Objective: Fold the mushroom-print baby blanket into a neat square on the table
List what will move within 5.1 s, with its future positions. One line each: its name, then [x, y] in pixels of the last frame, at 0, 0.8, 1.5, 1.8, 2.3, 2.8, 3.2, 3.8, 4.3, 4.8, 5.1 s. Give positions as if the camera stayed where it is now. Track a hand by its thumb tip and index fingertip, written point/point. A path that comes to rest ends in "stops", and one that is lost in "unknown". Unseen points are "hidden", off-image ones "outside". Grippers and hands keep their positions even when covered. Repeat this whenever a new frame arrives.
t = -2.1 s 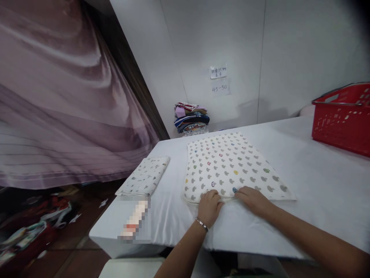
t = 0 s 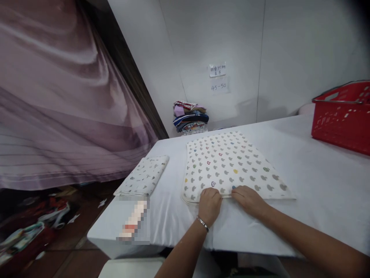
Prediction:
white mushroom-print baby blanket: [227, 163] [227, 163] [227, 166] [225, 169] [225, 172] [220, 168] stops
left hand: [222, 198]/[222, 201] [222, 204]/[222, 202] [218, 205]/[219, 203] [211, 206]/[214, 199] [197, 210]/[200, 210] [188, 210]/[197, 204] [189, 208]/[198, 203] [190, 208]/[198, 202] [191, 209]/[199, 204] [192, 211]/[200, 204] [215, 207]/[216, 200]
right hand: [236, 196]/[232, 197] [234, 200]/[232, 202] [235, 202]/[230, 203] [242, 205]/[230, 203] [241, 212]/[228, 210] [262, 204]/[250, 197] [299, 198]/[294, 199] [283, 188]/[293, 196] [281, 196]/[295, 204] [285, 193]/[297, 202] [271, 190]/[268, 194]

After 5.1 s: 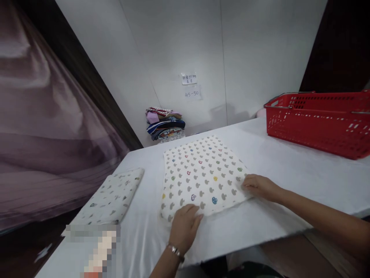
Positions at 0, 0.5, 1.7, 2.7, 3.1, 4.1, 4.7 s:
left hand: [198, 217]/[199, 209] [203, 196]/[204, 198] [214, 210]/[215, 214] [213, 206]/[214, 210] [212, 203]/[213, 207] [214, 210]/[214, 214] [214, 208]/[214, 212]
right hand: [246, 187]/[244, 190] [237, 184]/[238, 189] [246, 194]/[245, 201] stops

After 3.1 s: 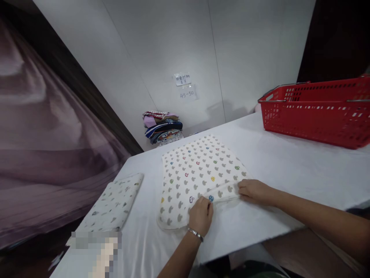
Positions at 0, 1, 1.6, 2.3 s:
left hand: [209, 204]/[211, 208] [213, 210]/[213, 214] stops

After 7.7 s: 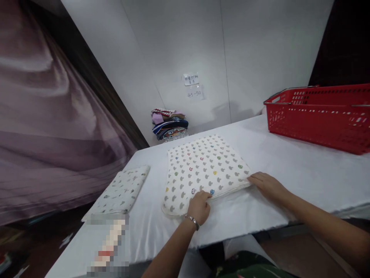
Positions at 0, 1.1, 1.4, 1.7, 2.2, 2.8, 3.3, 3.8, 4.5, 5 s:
left hand: [205, 206]/[212, 198] [228, 194]/[229, 198] [232, 200]/[232, 196] [230, 196]/[233, 196] [232, 194]/[233, 196] [247, 179]/[248, 182] [253, 185]/[254, 183] [256, 186]/[257, 187] [232, 195]/[237, 194] [241, 194]/[243, 194]
right hand: [256, 183]/[246, 181] [245, 189]/[247, 195] [251, 192]/[248, 194] [271, 184]/[266, 187] [264, 186]/[257, 186] [260, 182]/[262, 187] [261, 187]/[262, 187] [262, 182]/[260, 180] [266, 187]/[262, 182] [260, 191]/[257, 193]

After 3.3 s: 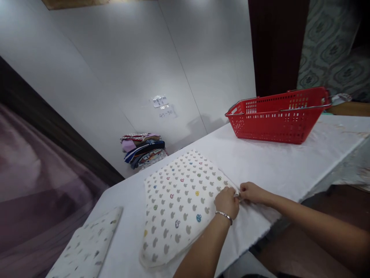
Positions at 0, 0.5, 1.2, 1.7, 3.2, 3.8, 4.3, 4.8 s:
white mushroom-print baby blanket: [183, 194] [183, 194] [184, 192] [184, 194] [179, 200] [176, 198] [180, 194] [179, 196]
left hand: [235, 198]/[235, 195] [238, 198]/[239, 198] [218, 216]/[223, 212] [226, 212]/[228, 211] outside/[162, 274] [145, 251]/[147, 240] [149, 234]/[151, 227] [143, 226]/[148, 227]
right hand: [242, 197]/[243, 197] [241, 193]/[239, 190] [246, 196]/[242, 191] [242, 203]/[240, 206] unknown

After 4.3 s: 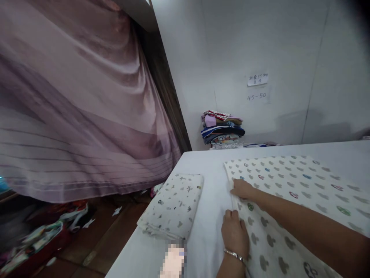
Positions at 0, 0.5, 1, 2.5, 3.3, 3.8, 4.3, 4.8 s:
left hand: [239, 223]/[240, 218] [233, 210]/[237, 214] [238, 213]/[238, 213] [236, 213]/[241, 214] [235, 212]/[235, 206] [236, 212]/[239, 210] [238, 211]/[244, 210] [235, 208]/[236, 209]
right hand: [232, 191]/[234, 189] [236, 190]/[237, 189] [232, 191]/[236, 193] [234, 193]/[236, 196] [233, 191]/[237, 190] [233, 189]/[238, 193] [235, 194]/[238, 196] [236, 191]/[237, 191]

